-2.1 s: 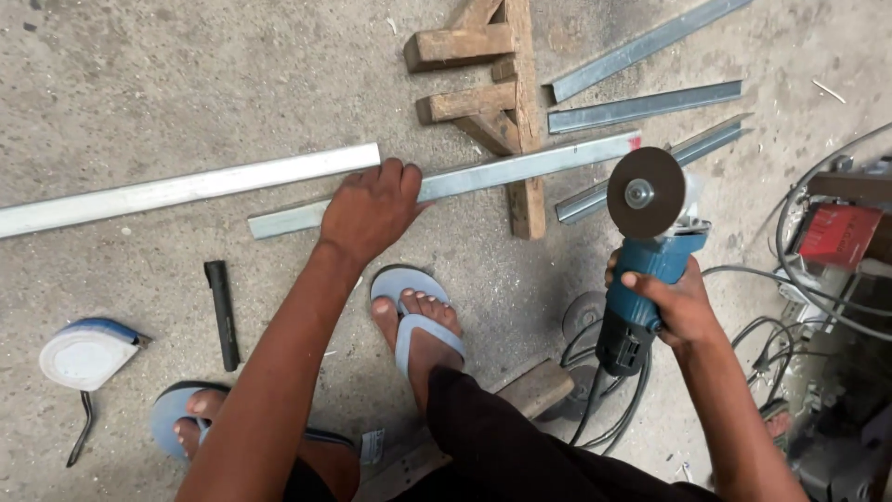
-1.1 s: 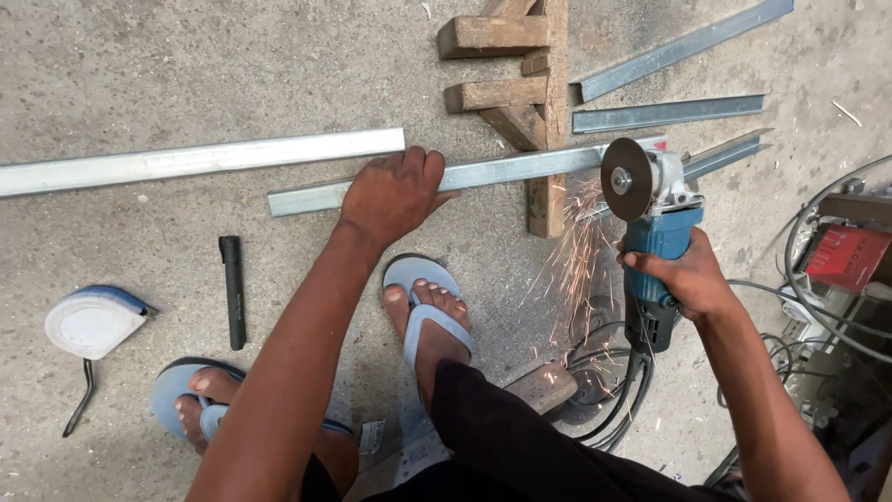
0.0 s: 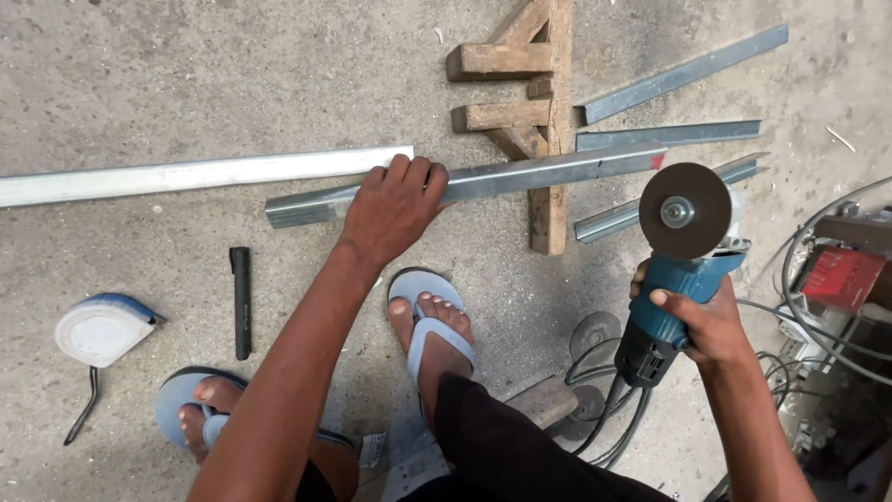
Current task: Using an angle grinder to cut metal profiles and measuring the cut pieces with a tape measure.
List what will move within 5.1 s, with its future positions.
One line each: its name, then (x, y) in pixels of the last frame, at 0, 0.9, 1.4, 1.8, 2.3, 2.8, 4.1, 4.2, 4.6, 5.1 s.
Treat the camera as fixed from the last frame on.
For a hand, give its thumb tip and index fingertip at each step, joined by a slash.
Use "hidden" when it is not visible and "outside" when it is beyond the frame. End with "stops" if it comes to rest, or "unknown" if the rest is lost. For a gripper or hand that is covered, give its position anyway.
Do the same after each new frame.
blue angle grinder: (680, 279) (671, 260) (655, 249) (657, 246) (653, 237) (656, 232) (655, 231) stops
medium-length galvanized steel channel: (467, 184) (459, 160) (461, 159) (465, 153) (466, 150) stops
left hand: (442, 206)/(433, 173) (455, 178)/(432, 147) (456, 175)/(432, 146) (453, 171)/(430, 143) (457, 171)/(431, 143) (461, 170)/(434, 137) (464, 167)/(441, 134) stops
right hand: (655, 299)/(653, 259) (642, 280)/(646, 247) (625, 268)/(630, 241) (629, 265)/(632, 235) (626, 253)/(630, 227) (630, 248)/(632, 226) (627, 246)/(629, 228) (627, 246)/(629, 229) (624, 243)/(627, 225) (623, 241)/(626, 221)

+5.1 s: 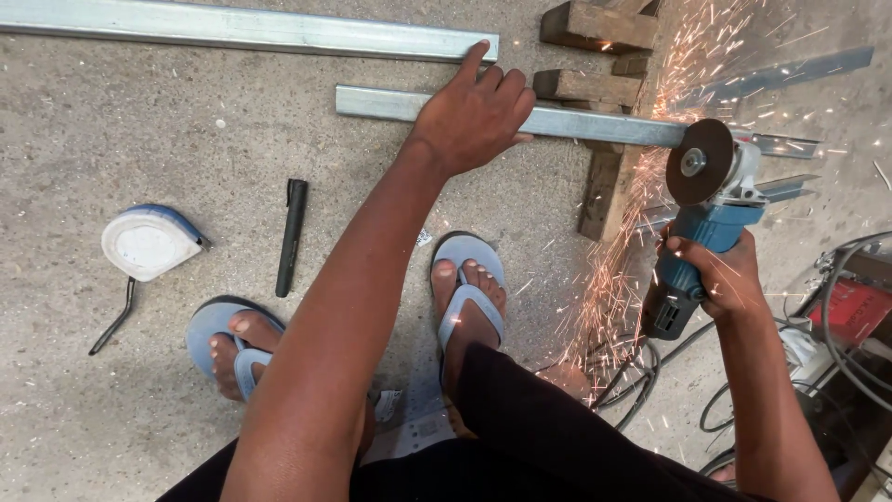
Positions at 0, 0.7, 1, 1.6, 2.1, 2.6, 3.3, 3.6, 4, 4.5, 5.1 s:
blue angle grinder: (704, 233) (706, 226) (705, 224) (700, 223) (698, 227) (704, 230) (748, 278) (750, 241) (744, 223) (743, 215) (752, 214)
left hand: (528, 138)/(512, 98) (529, 138)/(511, 97) (529, 136)/(510, 98) (527, 133)/(510, 97) (529, 135)/(513, 95) (528, 138)/(509, 101) (508, 127)/(508, 121) (529, 144)/(508, 119) stops
right hand: (671, 244)/(676, 224) (672, 236)/(676, 220) (671, 234)/(679, 215) (669, 234)/(675, 217) (666, 239)/(671, 220) (670, 243)/(676, 224) (712, 287)/(719, 260) (713, 255)/(720, 228) (711, 238)/(719, 213) (711, 232)/(720, 207) (712, 228)/(726, 207)

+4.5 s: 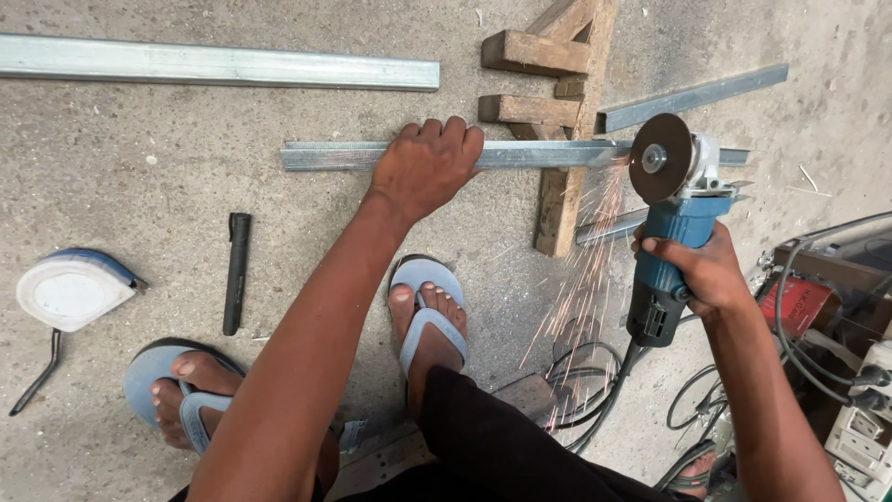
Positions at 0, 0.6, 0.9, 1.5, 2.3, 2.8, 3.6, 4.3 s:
blue angle grinder: (676, 230) (684, 228) (686, 223) (683, 274) (685, 232) (681, 211) (682, 243) (678, 241)
medium-length galvanized steel channel: (485, 153) (487, 154) (489, 155) (484, 156) (487, 163) (490, 163) (488, 179) (490, 175)
left hand: (476, 170)/(457, 145) (477, 169)/(457, 145) (476, 168)/(456, 145) (480, 176)/(457, 148) (462, 170)/(467, 147) (453, 168)/(473, 145) (451, 186)/(493, 155) (453, 186)/(490, 149)
right hand: (649, 247)/(656, 223) (650, 243)/(662, 222) (654, 240)/(660, 222) (654, 284)/(657, 259) (654, 248)/(662, 221) (653, 229)/(663, 200) (653, 264)/(653, 244) (648, 261)/(650, 241)

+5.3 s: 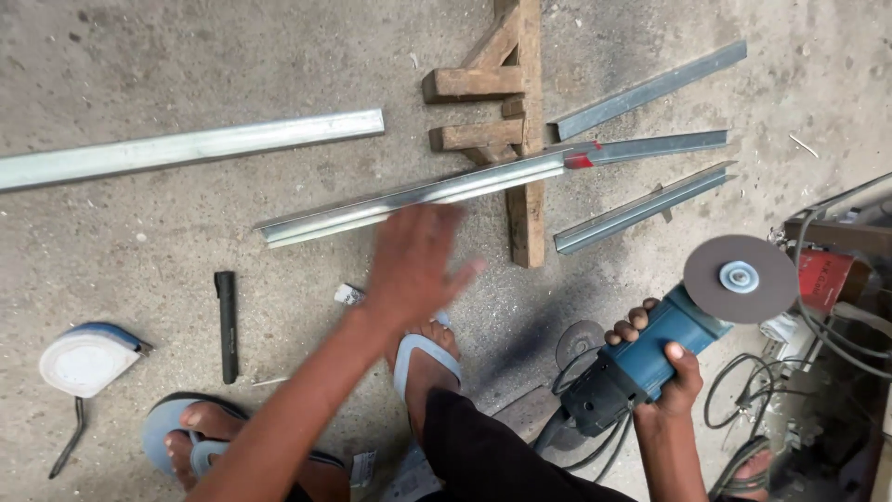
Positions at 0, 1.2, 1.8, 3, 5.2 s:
blue angle grinder: (666, 342) (732, 347) (688, 311) (738, 299) hidden
medium-length galvanized steel channel: (425, 198) (425, 198) (435, 197) (292, 149) hidden
bunch of short galvanized steel channels: (655, 145) (655, 145) (655, 145) (655, 145) outside
small steel offcut with red mark: (581, 156) (581, 156) (581, 156) outside outside
left hand: (487, 263)/(462, 206) (616, 414)/(596, 356) (458, 226)/(439, 183) (337, 181)/(299, 163) outside
right hand: (669, 347)/(649, 307) (625, 338)/(647, 337) (613, 313)/(634, 313) (703, 2)/outside outside

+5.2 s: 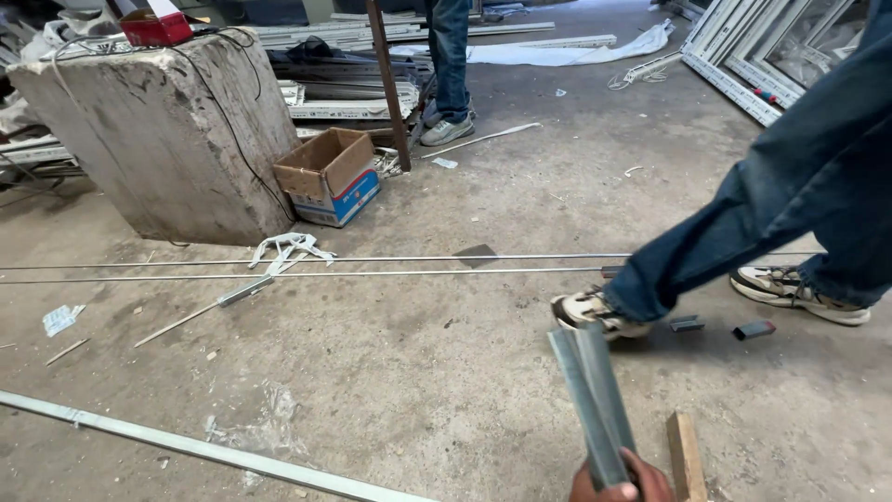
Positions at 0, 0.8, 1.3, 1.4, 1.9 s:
bunch of short galvanized steel channels: (602, 432) outside outside outside outside
left hand: (631, 473)/(616, 435) (377, 439)/(392, 398) (441, 465)/(451, 426) (438, 465)/(444, 425) (430, 463)/(434, 425)
right hand: (606, 480)/(615, 453) (494, 433)/(538, 338) outside outside outside

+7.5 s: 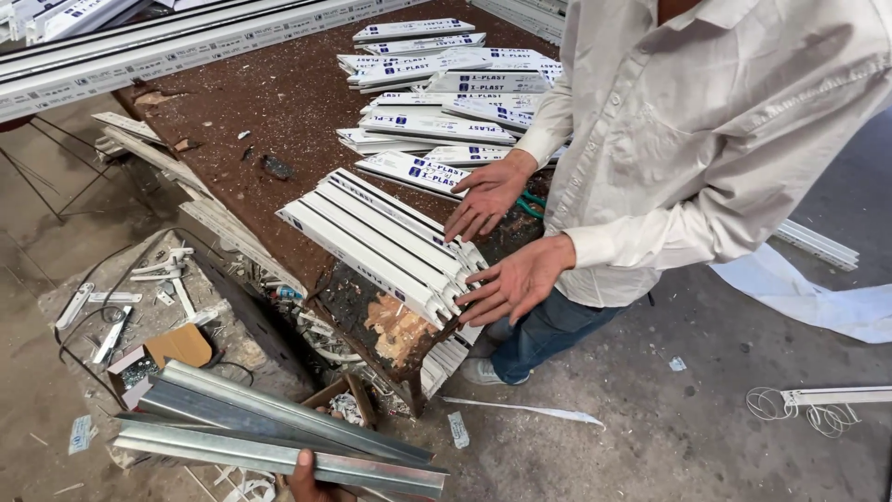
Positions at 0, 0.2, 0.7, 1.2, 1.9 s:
bunch of short galvanized steel channels: (286, 435) (279, 430) (337, 389) (359, 387) (239, 189)
left hand: (307, 482)/(313, 439) (303, 438)/(308, 404) (352, 397)/(351, 377) (375, 390)/(372, 372) (246, 187)/(249, 198)
right hand: (486, 261)/(466, 288) (472, 289)/(449, 316) (527, 279)/(509, 254) (662, 497)/(652, 497) unknown

